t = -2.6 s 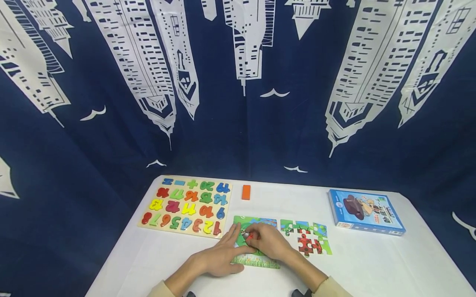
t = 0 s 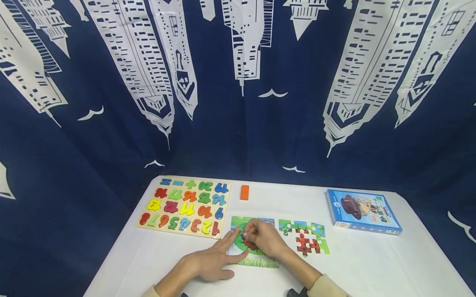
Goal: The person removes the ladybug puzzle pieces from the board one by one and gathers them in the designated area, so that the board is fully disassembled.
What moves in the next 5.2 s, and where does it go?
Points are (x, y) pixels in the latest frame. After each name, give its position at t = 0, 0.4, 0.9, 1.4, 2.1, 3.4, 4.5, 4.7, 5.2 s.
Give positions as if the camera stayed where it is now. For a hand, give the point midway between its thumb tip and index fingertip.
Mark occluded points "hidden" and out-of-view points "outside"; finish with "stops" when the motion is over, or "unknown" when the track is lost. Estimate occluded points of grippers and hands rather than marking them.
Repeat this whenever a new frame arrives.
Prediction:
green ladybug head puzzle piece: (241, 238) (240, 238) (240, 238) (241, 238) (241, 237) (285, 242) hidden hidden hidden
right hand: (250, 235) (250, 235) (250, 233) (249, 233) (253, 228) (296, 238) (282, 244) (275, 251) (274, 252)

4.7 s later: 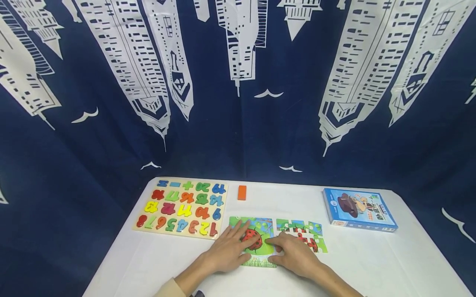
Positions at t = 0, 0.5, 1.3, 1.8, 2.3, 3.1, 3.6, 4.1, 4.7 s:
light green leaf and grass corner puzzle piece: (266, 258) (266, 258) (266, 258) (266, 258) (267, 257) (287, 255) (321, 264) stops
right hand: (273, 251) (272, 252) (271, 252) (271, 251) (271, 250) (294, 247) (324, 256) (325, 256) (312, 249)

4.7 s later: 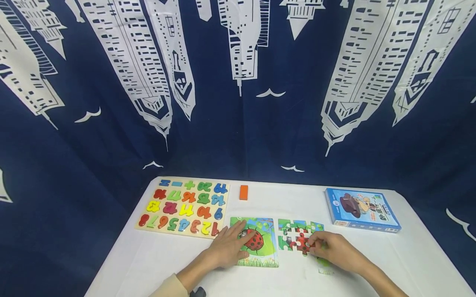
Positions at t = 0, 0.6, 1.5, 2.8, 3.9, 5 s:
grass edge puzzle piece: (254, 261) (254, 261) (255, 258) (286, 258) (305, 265) (308, 266)
right hand: (314, 249) (264, 252) (263, 254) (296, 252) (313, 259) (292, 254)

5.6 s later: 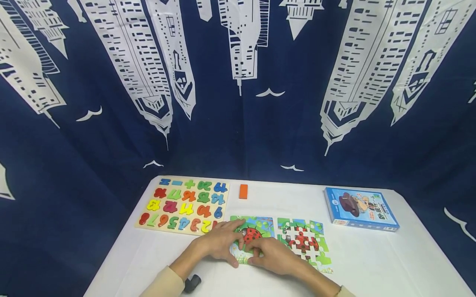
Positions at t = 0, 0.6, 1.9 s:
green and blue grass corner puzzle piece: (239, 256) (238, 255) (285, 262)
left hand: (245, 259) (250, 242) (250, 245)
right hand: (251, 256) (243, 247) (291, 254)

